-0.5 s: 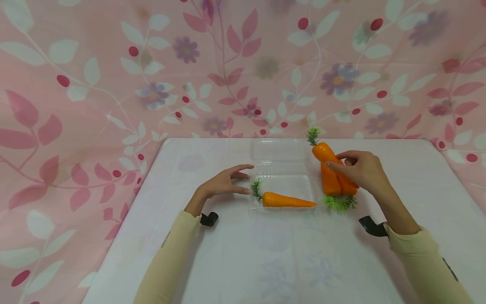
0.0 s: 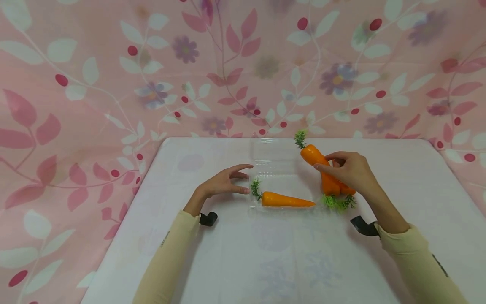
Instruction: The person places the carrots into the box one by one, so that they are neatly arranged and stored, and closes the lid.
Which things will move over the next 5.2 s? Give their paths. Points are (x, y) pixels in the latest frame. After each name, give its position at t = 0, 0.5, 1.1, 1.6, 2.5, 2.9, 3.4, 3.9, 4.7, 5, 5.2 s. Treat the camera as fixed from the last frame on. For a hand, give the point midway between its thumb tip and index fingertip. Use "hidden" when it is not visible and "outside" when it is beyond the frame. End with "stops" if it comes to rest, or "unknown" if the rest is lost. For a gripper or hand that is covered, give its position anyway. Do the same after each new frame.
orange toy carrot with green leaves: (319, 163) (311, 164) (300, 167) (292, 170) (286, 180) (285, 185) (284, 187) stops
right hand: (320, 165) (311, 167) (299, 171) (292, 174) (284, 184) (282, 188) (282, 191) (281, 192) (285, 192) (286, 190) (286, 187)

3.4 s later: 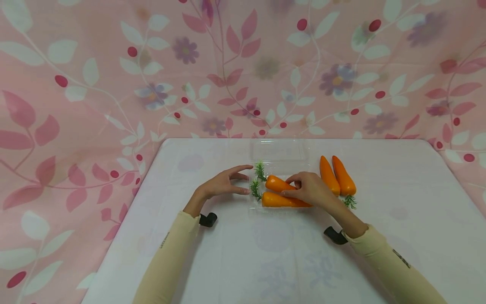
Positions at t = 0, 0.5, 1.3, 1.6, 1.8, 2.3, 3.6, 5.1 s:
right hand: (282, 191) (281, 192) (286, 193) (286, 191) (286, 187) (289, 186) (315, 177) (339, 176)

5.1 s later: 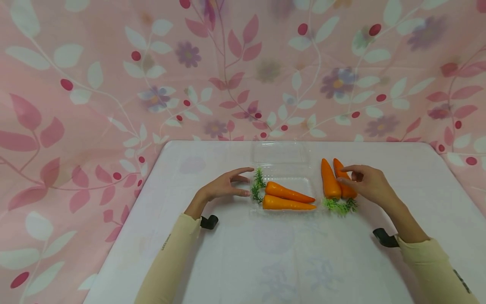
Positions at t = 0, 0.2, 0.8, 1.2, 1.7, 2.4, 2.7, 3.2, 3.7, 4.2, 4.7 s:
orange toy carrot with green leaves: (345, 181) (345, 181) (344, 181) (345, 181) (347, 181) (355, 182) (362, 181) (363, 178) (365, 178) stops
right hand: (340, 178) (343, 178) (345, 180) (347, 181) (349, 183) (358, 184) (365, 184) (369, 183) stops

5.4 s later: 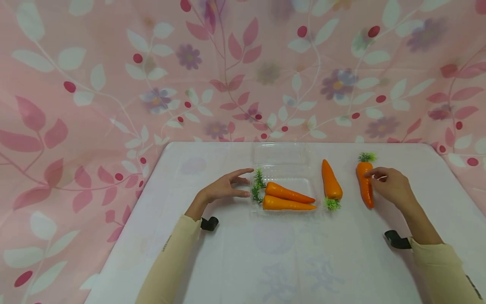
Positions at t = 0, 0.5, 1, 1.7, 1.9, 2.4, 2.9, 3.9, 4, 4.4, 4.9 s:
orange toy carrot with green leaves: (365, 182) (369, 182) (368, 180) (365, 179) (364, 179) (365, 179) (367, 175) (358, 168) (357, 167) (351, 166) (339, 165)
right hand: (370, 180) (371, 178) (373, 177) (367, 182) (368, 181) (369, 182) (371, 178) (360, 171) (360, 170) (353, 169) (342, 167)

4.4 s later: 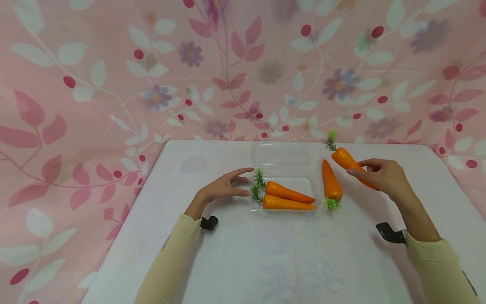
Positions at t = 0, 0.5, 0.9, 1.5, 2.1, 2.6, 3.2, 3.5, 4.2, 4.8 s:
orange toy carrot with green leaves: (352, 166) (340, 165) (333, 162) (320, 163) (310, 165) (303, 169) (296, 170) (293, 172) (291, 174) (289, 176)
right hand: (354, 169) (343, 168) (335, 166) (323, 167) (311, 170) (303, 173) (296, 174) (293, 176) (289, 179) (289, 180)

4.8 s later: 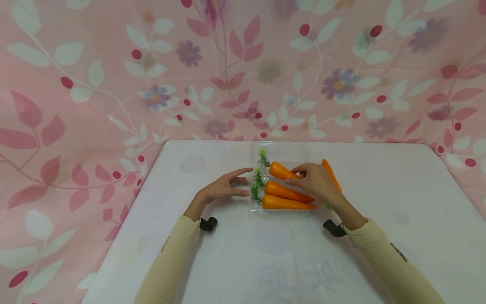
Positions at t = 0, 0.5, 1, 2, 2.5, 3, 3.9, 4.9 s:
right hand: (288, 180) (288, 183) (287, 184) (288, 185) (290, 186) (290, 186) (296, 181) (305, 179)

